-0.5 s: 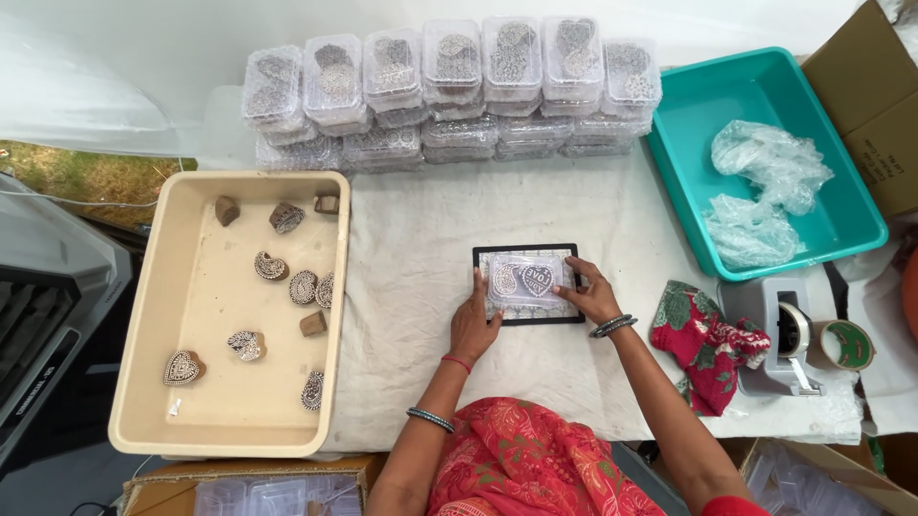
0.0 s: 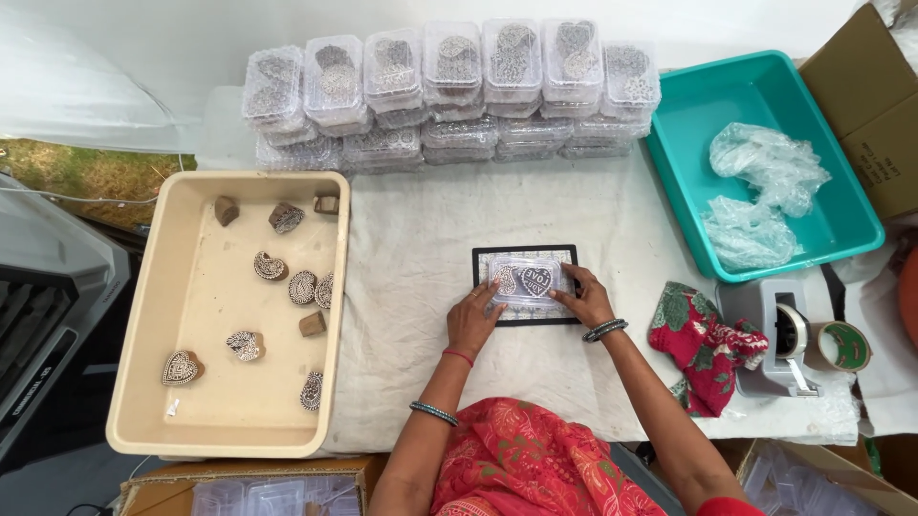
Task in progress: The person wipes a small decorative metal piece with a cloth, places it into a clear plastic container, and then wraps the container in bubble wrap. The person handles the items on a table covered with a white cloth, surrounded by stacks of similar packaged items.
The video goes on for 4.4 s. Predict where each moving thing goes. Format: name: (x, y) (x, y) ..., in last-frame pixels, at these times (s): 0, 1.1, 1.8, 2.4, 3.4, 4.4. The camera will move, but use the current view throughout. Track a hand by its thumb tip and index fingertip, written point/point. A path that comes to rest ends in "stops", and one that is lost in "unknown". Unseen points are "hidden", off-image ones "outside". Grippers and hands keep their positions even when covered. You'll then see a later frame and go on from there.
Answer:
clear bubble wrap sheet: (749, 234) (749, 234) (749, 234) (749, 234) (749, 234) (832, 171)
left hand: (505, 305)/(499, 281) (514, 308)/(502, 260) (510, 309)/(499, 259) (510, 314)/(500, 261) (505, 292)/(492, 261) (520, 289)/(494, 266)
right hand: (547, 295)/(562, 265) (546, 313)/(554, 250) (541, 314)/(553, 251) (541, 318)/(556, 251) (569, 283)/(579, 262) (814, 205)/(807, 207)

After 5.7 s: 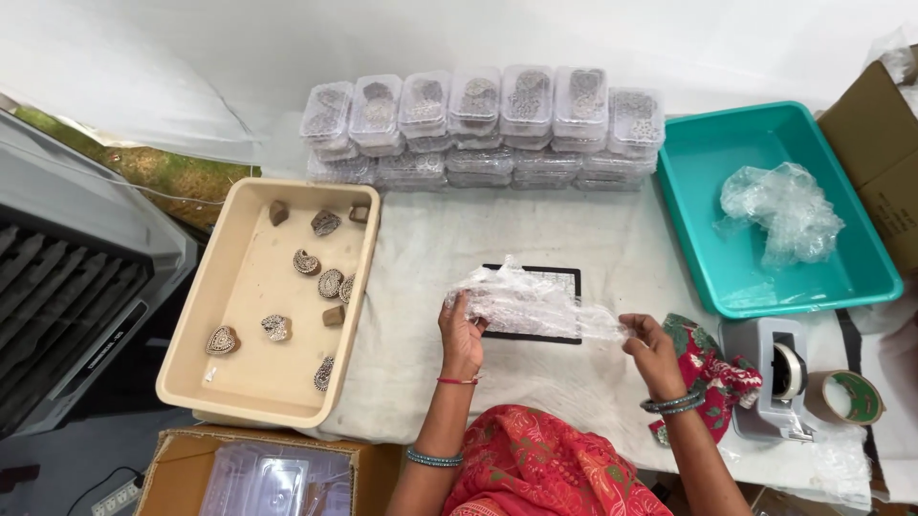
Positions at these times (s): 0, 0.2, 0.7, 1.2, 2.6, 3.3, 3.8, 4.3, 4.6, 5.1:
clear bubble wrap sheet: (528, 304) (519, 307) (511, 312) (512, 303) (511, 330) (566, 223) (517, 279) (514, 301) stops
left hand: (462, 293)/(464, 289) (468, 293)/(470, 287) (476, 300)/(473, 287) (509, 305)/(509, 326) (503, 327)/(504, 297) (481, 209)/(485, 189) (457, 296)/(458, 301) (467, 319)/(458, 299) stops
right hand: (630, 337)/(627, 318) (599, 328)/(611, 289) (556, 311)/(559, 306) (530, 333)/(540, 318) (539, 370)/(546, 366) (660, 261)/(669, 245) (488, 362)/(480, 339) (590, 283)/(599, 277) (575, 291)/(580, 293) (580, 294)/(586, 292)

